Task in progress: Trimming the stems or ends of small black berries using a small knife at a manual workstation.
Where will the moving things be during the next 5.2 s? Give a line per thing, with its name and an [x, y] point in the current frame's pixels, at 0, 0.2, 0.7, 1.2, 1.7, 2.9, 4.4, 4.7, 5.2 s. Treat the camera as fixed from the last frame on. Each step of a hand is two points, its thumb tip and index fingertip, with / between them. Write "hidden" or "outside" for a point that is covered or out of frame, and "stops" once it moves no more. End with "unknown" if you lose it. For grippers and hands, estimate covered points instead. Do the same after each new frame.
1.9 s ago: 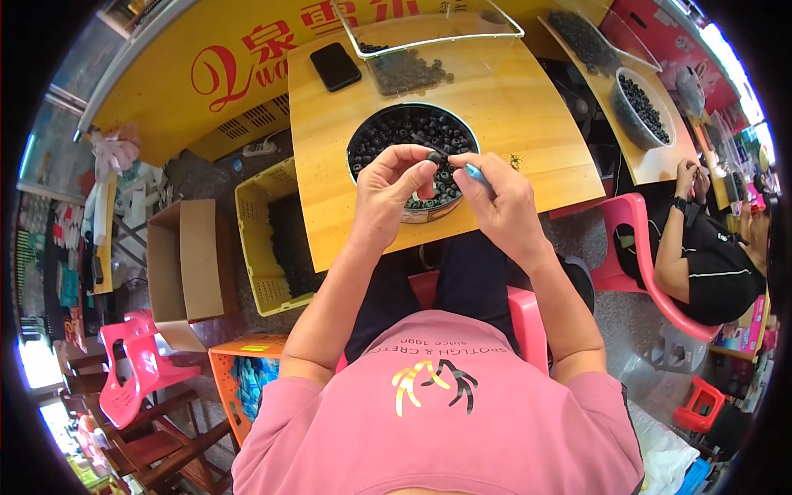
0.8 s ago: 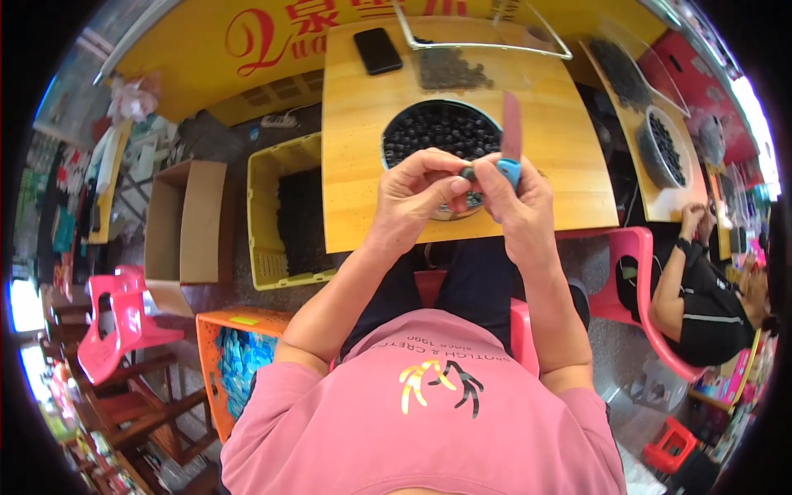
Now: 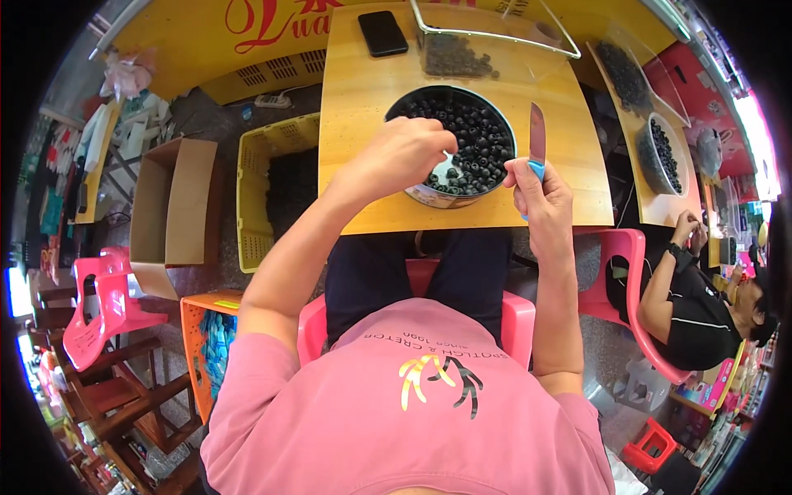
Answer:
small knife with blue handle: [536, 158] [549, 167] [518, 149] [512, 143] [491, 157] [478, 137] [513, 146] [500, 144] [507, 141]
small black berry: hidden hidden [486, 156] [476, 154] [464, 136] hidden hidden hidden hidden
left hand: [439, 156]/[445, 150] [446, 168]/[452, 163] [482, 164]/[484, 151] [475, 166]/[474, 155] [466, 146]/[464, 136] [450, 167]/[451, 153] [473, 164]/[475, 146] [468, 163]/[467, 148] [470, 156]/[463, 141]
right hand: [521, 165]/[510, 165] [532, 173]/[521, 172] [498, 155]/[493, 151] [491, 147]/[484, 136] [487, 164]/[491, 149] [463, 148]/[452, 153] [493, 153]/[486, 154] [479, 154]/[473, 151] [484, 149]/[477, 146]

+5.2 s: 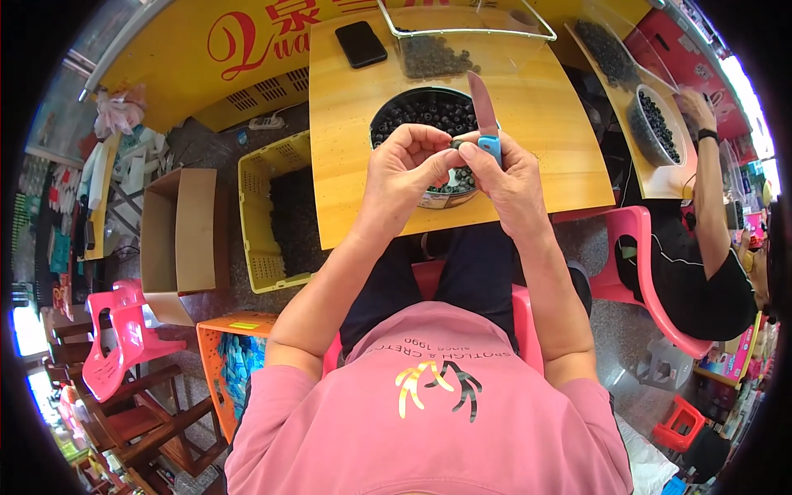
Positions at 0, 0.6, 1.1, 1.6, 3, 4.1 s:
small knife with blue handle: [489, 134] [486, 134] [474, 162] [475, 159] [463, 164] [511, 156]
small black berry: [455, 145] [456, 152] [450, 148] [454, 151] [441, 149] [287, 168]
left hand: [454, 153]/[446, 140] [453, 158]/[454, 143] [448, 155]/[449, 145] [449, 155]/[449, 146] [439, 158]/[436, 143] [288, 172]/[283, 163]
right hand: [467, 144]/[460, 143] [470, 146]/[461, 147] [469, 170]/[474, 159] [472, 167]/[476, 155] [464, 169]/[471, 164] [500, 159]/[504, 153]

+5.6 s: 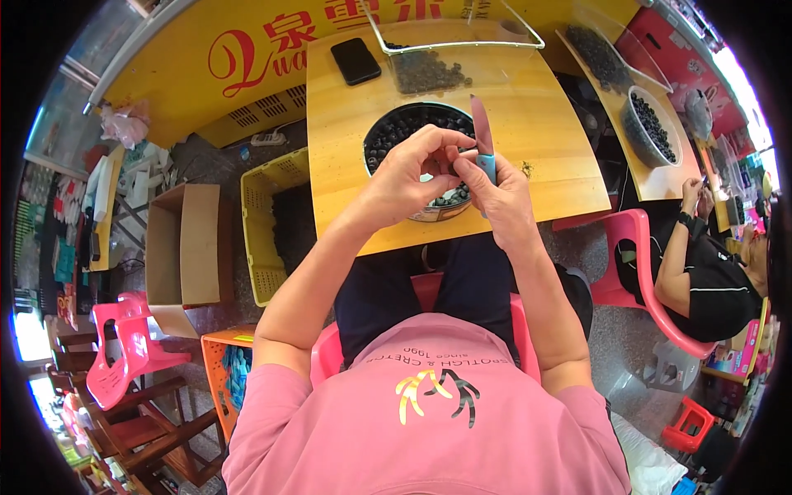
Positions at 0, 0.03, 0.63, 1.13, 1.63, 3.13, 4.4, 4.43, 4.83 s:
small knife with blue handle: [485, 152] [483, 152] [475, 151] [478, 150] [465, 174] [489, 155] stops
small black berry: hidden hidden [444, 167] [443, 167] [438, 157] [293, 190] hidden hidden hidden
left hand: [455, 180]/[467, 147] [455, 180]/[467, 146] [444, 179]/[439, 164] [443, 177]/[439, 165] [435, 167]/[432, 156] [297, 195]/[288, 184] [456, 180]/[449, 164] [454, 180]/[449, 164] [447, 177]/[448, 163]
right hand: [465, 160]/[458, 159] [462, 161]/[456, 158] [457, 159]/[450, 157] [462, 158]/[451, 161] [465, 180]/[467, 169] [471, 160]/[464, 176] [465, 161]/[458, 166] stops

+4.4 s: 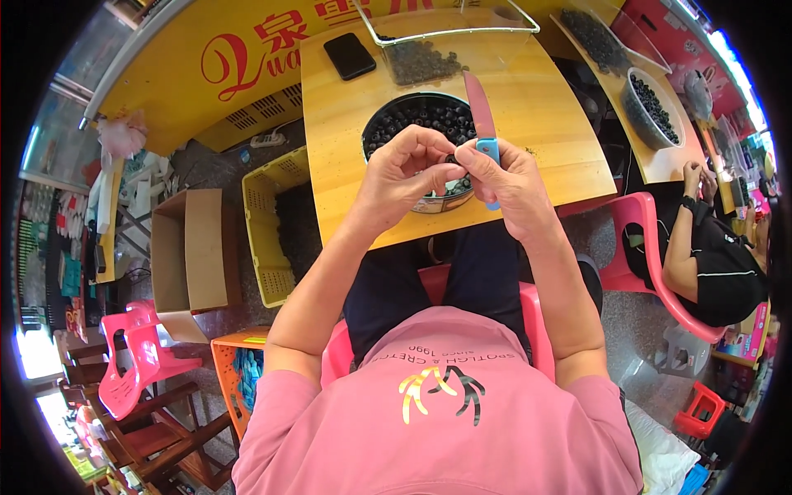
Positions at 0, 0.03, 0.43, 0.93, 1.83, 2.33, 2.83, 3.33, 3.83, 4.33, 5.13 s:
small knife with blue handle: [486, 139] [486, 138] [483, 141] [468, 155] [462, 163] [493, 140] [476, 140] [449, 165] [464, 149] [488, 139] [531, 152]
small black berry: [452, 158] [451, 158] [451, 160] [443, 154] [441, 158] [443, 166] [440, 163] [434, 166] [428, 169] [310, 178] hidden
left hand: [457, 169]/[450, 153] [455, 169]/[449, 154] [448, 166]/[449, 153] [438, 162]/[438, 150] [439, 170]/[429, 155] [440, 184]/[440, 165] [436, 174]/[439, 155] [430, 170]/[428, 155] [427, 184]/[426, 168] [317, 189]/[307, 180] [443, 171]/[438, 160]
right hand: [465, 149]/[459, 155] [465, 150]/[459, 155] [463, 153]/[457, 158] [467, 164]/[467, 160] [465, 172]/[471, 162] [475, 155]/[472, 152] [456, 159]/[452, 159] [460, 173]/[456, 156] [451, 166]/[449, 163] [467, 149]/[461, 160] [514, 159]/[507, 167]

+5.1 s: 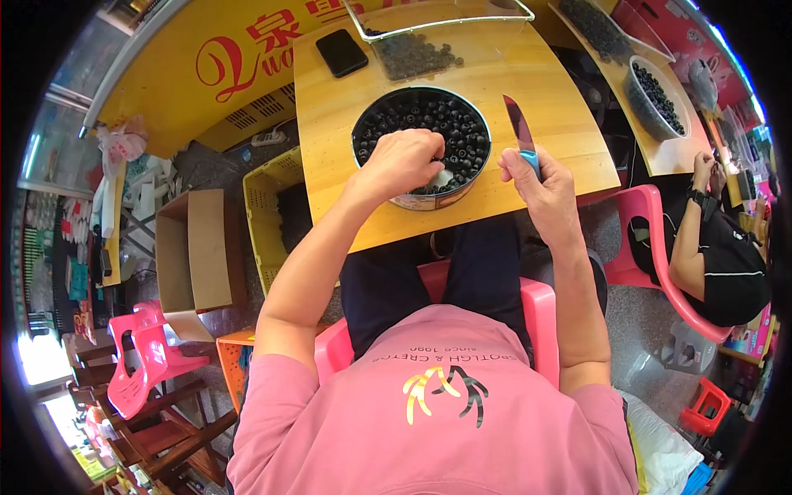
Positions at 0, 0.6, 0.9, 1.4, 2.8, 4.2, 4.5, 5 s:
small knife with blue handle: [526, 146] [467, 140] [465, 139] [470, 138] [435, 163] [448, 139] [441, 168] [450, 168]
small black berry: hidden [432, 161] [433, 160] [438, 160] [399, 162] [412, 156] [416, 154] [423, 161]
left hand: [438, 167]/[433, 156] [441, 172]/[431, 156] [434, 173]/[429, 152] [435, 171]/[440, 154] [400, 181]/[398, 169] [411, 170]/[410, 151] [413, 165]/[412, 148] [419, 174]/[418, 157]
right hand: [508, 153]/[502, 161] [445, 155]/[440, 154] [444, 159]/[439, 159] [450, 158]/[446, 157] [440, 171]/[440, 160] [434, 157]/[429, 159] [436, 176]/[439, 166] [446, 174]/[445, 162]

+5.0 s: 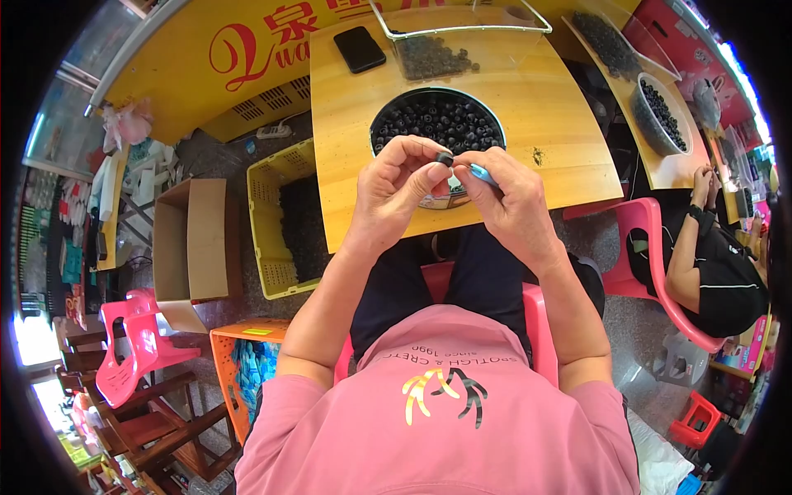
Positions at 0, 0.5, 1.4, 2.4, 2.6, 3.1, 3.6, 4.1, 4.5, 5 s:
small knife with blue handle: [469, 167] [514, 154] [516, 155] [488, 140] [495, 140] [487, 149] [471, 159] [469, 158] [459, 159] [481, 133]
small black berry: [444, 158] [306, 169] hidden hidden hidden hidden hidden hidden hidden hidden
small black berry: hidden hidden hidden hidden [458, 165] [451, 145] [456, 147] [453, 148] [442, 151] hidden
left hand: [440, 171]/[440, 154] [309, 176]/[305, 169] [435, 169]/[439, 161] [469, 169]/[463, 154] [471, 177]/[465, 160] [449, 154]/[450, 145] [453, 157]/[452, 147] [451, 160]/[448, 147] [441, 160]/[439, 154] [452, 161]/[448, 150]
right hand: [465, 172]/[464, 162] [503, 160]/[502, 154] [508, 162]/[504, 159] [470, 150]/[463, 145] [473, 154]/[465, 147] [482, 161]/[479, 151] [478, 169]/[480, 152] [480, 167]/[479, 148] [472, 166]/[469, 149] [460, 152]/[460, 154]

